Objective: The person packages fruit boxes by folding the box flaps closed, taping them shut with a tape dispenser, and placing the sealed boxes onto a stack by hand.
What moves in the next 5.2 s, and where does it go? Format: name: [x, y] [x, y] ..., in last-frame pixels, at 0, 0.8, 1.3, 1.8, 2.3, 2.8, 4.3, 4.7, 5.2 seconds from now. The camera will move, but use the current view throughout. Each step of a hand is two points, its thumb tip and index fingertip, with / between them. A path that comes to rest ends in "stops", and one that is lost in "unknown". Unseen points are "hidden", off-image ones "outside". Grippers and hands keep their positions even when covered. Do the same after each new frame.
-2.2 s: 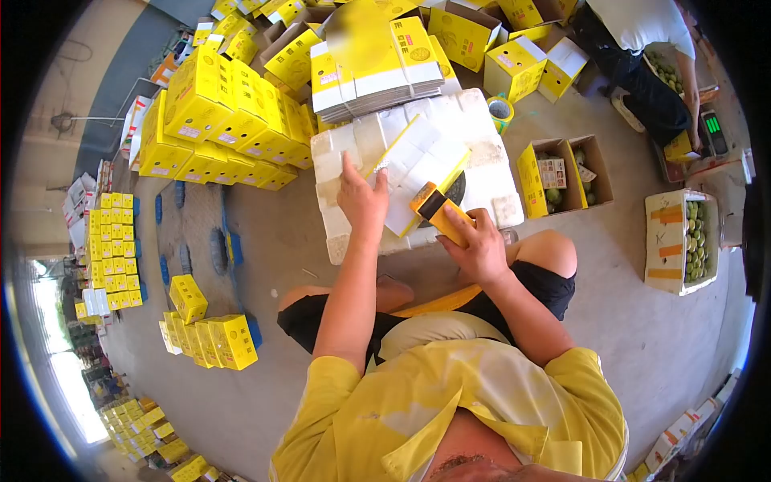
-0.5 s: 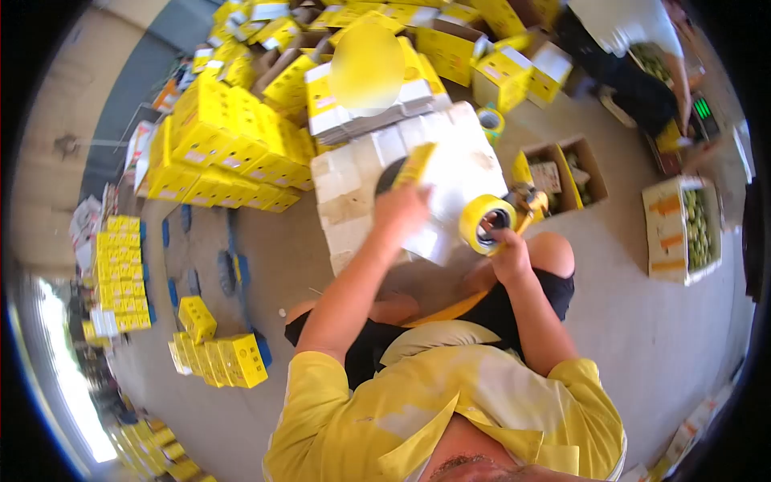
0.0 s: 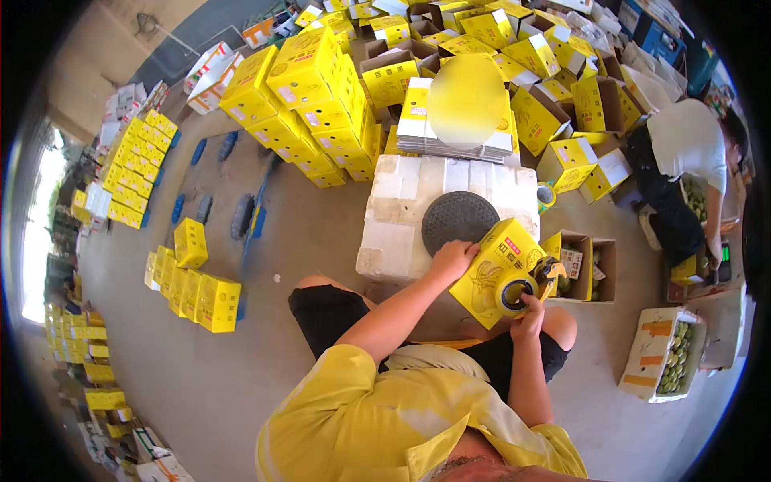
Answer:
orange tape dispenser with yellow tape roll: [528, 289] [488, 201] [497, 221] [496, 226] [481, 231] [408, 114] [545, 258] [551, 272] [587, 260]
yellow cardboard fruit box: [501, 272] [450, 202] [471, 237] [466, 236] [472, 234] [402, 107] [401, 129] stops
yellow cardboard fruit box: [570, 265] [570, 265] [570, 265] [570, 265] [570, 265] [570, 265] [564, 270] [569, 271] [597, 245]
left hand: [477, 247]/[474, 250] [408, 203]/[401, 182] [403, 124]/[394, 122] [449, 128]/[441, 132] [447, 227]/[444, 212] [376, 98]/[375, 91] [410, 282]/[412, 272] [406, 280]/[410, 272] [429, 265]/[430, 254]
right hand: [524, 295]/[524, 283] [488, 212]/[481, 194] [495, 226]/[500, 216] [493, 231]/[502, 218] [481, 235]/[485, 222] [411, 113]/[413, 102] [546, 269]/[553, 266] [556, 284]/[565, 274] [598, 278]/[604, 255]

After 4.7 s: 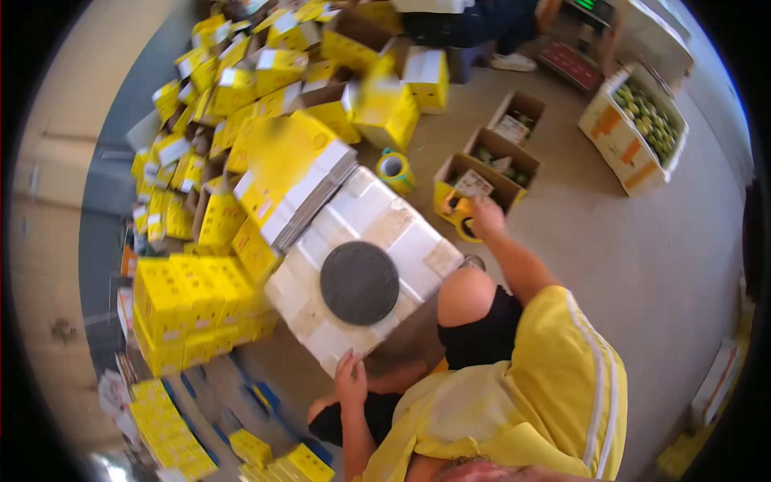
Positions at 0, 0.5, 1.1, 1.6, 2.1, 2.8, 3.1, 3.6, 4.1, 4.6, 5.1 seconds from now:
orange tape dispenser with yellow tape roll: [464, 214] [443, 231] [407, 271] [349, 227] [318, 269] [293, 315] [283, 334] [392, 251] [281, 264] [294, 291] [398, 289]
yellow cardboard fruit box: [478, 193] [434, 209] [327, 318] [327, 310] [324, 319] [312, 307] [333, 315] [330, 307] [320, 313] [316, 318] [340, 293]
round black turntable: [359, 283] [359, 283] [359, 283] [359, 283] [359, 283] [359, 283] [359, 283] [359, 283] [341, 291] [338, 302] [354, 292]
left hand: [358, 365]/[355, 355] [360, 339]/[353, 329] [330, 350]/[298, 337] [338, 309]/[303, 297] [346, 317]/[318, 299] [356, 314]/[325, 296] [368, 318]/[342, 300] [366, 320]/[356, 314] [349, 329]/[318, 310] [365, 333]/[328, 314] [316, 283]/[335, 277]
right hand: [478, 218]/[476, 202] [473, 230]/[449, 211] [409, 287]/[402, 262] [355, 242]/[351, 215] [338, 279]/[316, 255] [310, 351]/[307, 345] [303, 341]/[289, 328] [404, 252]/[395, 246] [265, 273]/[271, 250] [284, 301]/[289, 286] [419, 300]/[403, 270]

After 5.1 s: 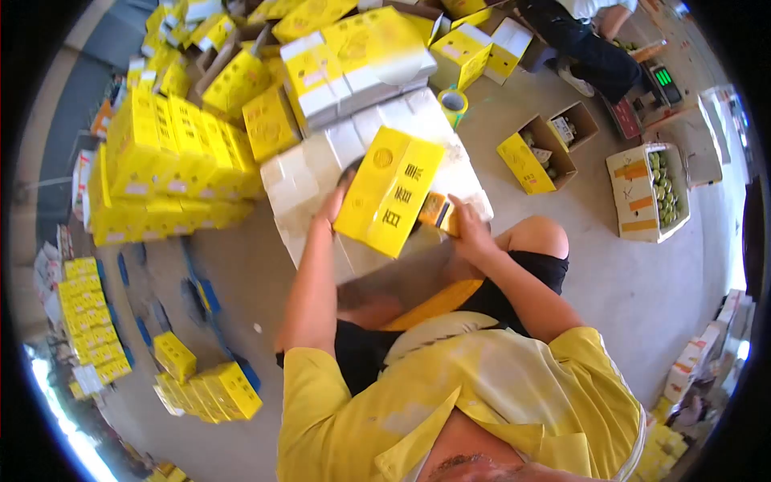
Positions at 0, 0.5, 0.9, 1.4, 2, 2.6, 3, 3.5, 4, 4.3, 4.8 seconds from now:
orange tape dispenser with yellow tape roll: [438, 213] [427, 170] [479, 201] [392, 290] [570, 198] [553, 180] [525, 162] [558, 160] [388, 237] [515, 157] [441, 92]
yellow cardboard fruit box: [389, 192] [366, 190] [373, 179] [382, 183] [362, 173] [247, 120] [251, 115] stops
yellow cardboard fruit box: [536, 155] [536, 155] [536, 155] [536, 155] [536, 155] [536, 155] [536, 152] [548, 141] [381, 196] [380, 208] [381, 199]
left hand: [352, 174]/[369, 178] [342, 190]/[347, 180] [416, 161]/[402, 132] [382, 138]/[357, 115] [377, 187]/[348, 178] [234, 136]/[242, 134] [248, 148]/[259, 150] [353, 251]/[348, 245] [372, 240]/[338, 222] [346, 256]/[308, 233] [380, 209]/[335, 181]
right hand: [454, 233]/[453, 196] [428, 158]/[424, 152] [481, 182]/[468, 183] [393, 287]/[378, 262] [570, 202]/[559, 177] [549, 185]/[547, 181] [530, 170]/[539, 157] [577, 170]/[576, 152] [420, 233]/[412, 213] [499, 177]/[512, 149] [439, 113]/[454, 85]

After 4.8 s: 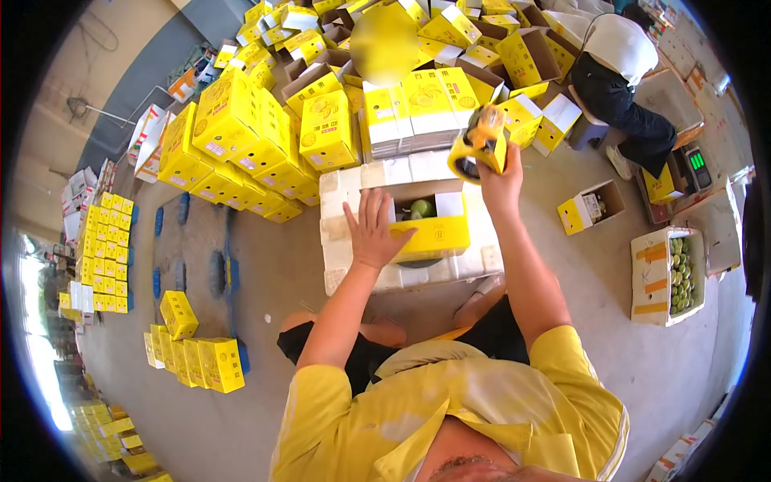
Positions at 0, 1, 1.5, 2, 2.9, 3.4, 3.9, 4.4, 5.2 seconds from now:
orange tape dispenser with yellow tape roll: [481, 145] [494, 196] [499, 221] [502, 183] [416, 199] [467, 219] [459, 181] [416, 256] [578, 242]
yellow cardboard fruit box: [417, 222] [421, 212] [418, 225] [423, 221] [426, 211] [422, 211] [424, 194] [406, 190] [396, 190]
round black turntable: [416, 233] [416, 233] [416, 233] [415, 224] [404, 222] [420, 222] [443, 223] [426, 224] [415, 229]
left hand: [414, 230]/[384, 196] [431, 241]/[426, 212] [429, 255]/[422, 234] [460, 261]/[463, 255] [430, 261]/[427, 231] [383, 191]/[411, 195] [437, 221]/[456, 181] [435, 161]/[409, 142] [387, 193]/[377, 178]
right hand: [477, 161]/[492, 141] [340, 241]/[336, 237] [508, 237]/[491, 217] [497, 190]/[494, 178] [415, 207]/[416, 193] [469, 230]/[474, 199] [466, 162]/[459, 170] [418, 253]/[414, 248] [569, 244]/[567, 234]

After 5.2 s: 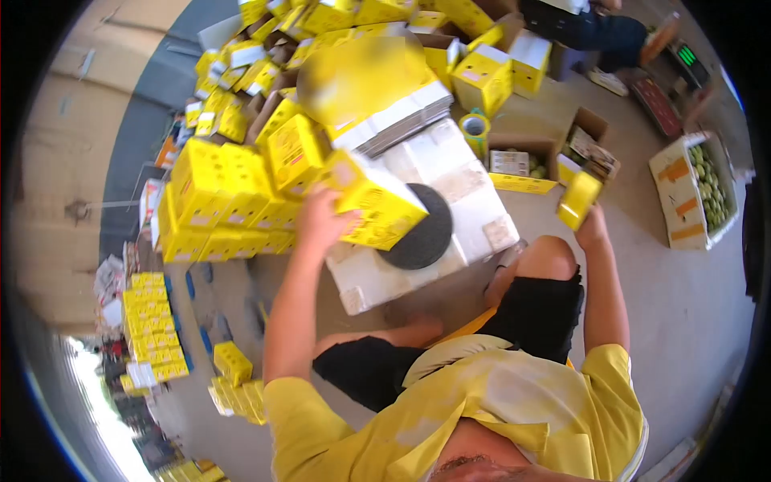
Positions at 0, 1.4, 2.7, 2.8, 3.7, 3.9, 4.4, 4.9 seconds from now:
orange tape dispenser with yellow tape roll: [582, 195] [533, 167] [404, 194] [387, 202] [307, 231] [286, 245] [330, 237] [374, 230]
yellow cardboard fruit box: [369, 202] [271, 151] stops
yellow cardboard fruit box: [523, 164] [536, 139] [400, 233] [402, 232] [401, 231] [401, 230] [382, 223] [403, 230]
left hand: [355, 213]/[341, 201] [286, 183]/[292, 178] [394, 242]/[370, 216] [407, 248]/[388, 222] [419, 258]/[400, 222] [422, 257]/[405, 221] [417, 252]/[396, 220] [422, 260]/[405, 234]
right hand: [572, 201]/[568, 188] [558, 173]/[553, 157] [416, 198]/[412, 172] [397, 210]/[383, 180] [295, 239]/[296, 216] [284, 255]/[277, 228] [342, 273]/[339, 266] [388, 241]/[377, 223]

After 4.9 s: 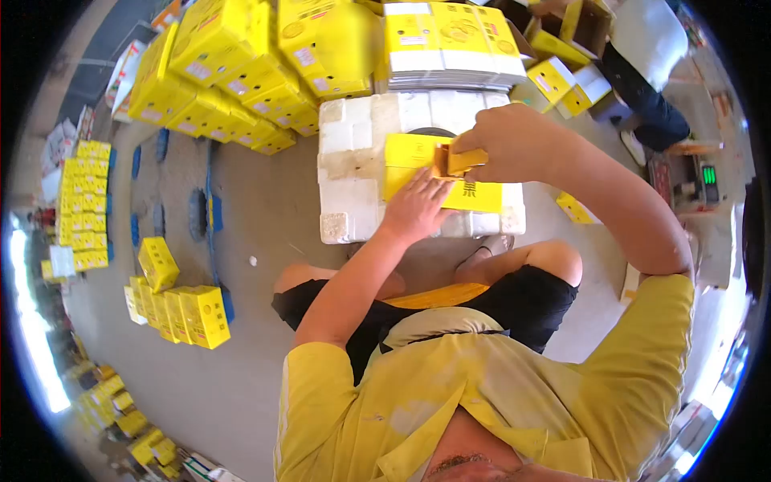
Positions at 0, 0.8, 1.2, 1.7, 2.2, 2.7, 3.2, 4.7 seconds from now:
orange tape dispenser with yellow tape roll: [461, 160] [527, 124] [396, 131] [507, 171] [503, 178] [499, 141] [418, 221] [581, 193]
yellow cardboard fruit box: [442, 174] [464, 166] [442, 167] [448, 155] [454, 158] [476, 136] [435, 137] outside
yellow cardboard fruit box: [577, 208] [577, 208] [577, 208] [577, 208] [577, 208] [577, 208] [577, 208] [592, 198]
round black turntable: [431, 165] [438, 166] [420, 173] [421, 162] [447, 166] [481, 173] [453, 173] [431, 173]
left hand: [456, 213]/[449, 179] [492, 215]/[498, 207] [441, 226]/[442, 180] [451, 224]/[447, 178] [420, 121]/[441, 141] [493, 170]/[510, 132] [471, 94]/[435, 70] outside
right hand: [478, 179]/[464, 154] [525, 126]/[519, 118] [381, 125]/[380, 114] [505, 178]/[502, 153] [500, 193]/[510, 159] [509, 123]/[496, 128] [416, 200]/[408, 190] [589, 202]/[594, 197]

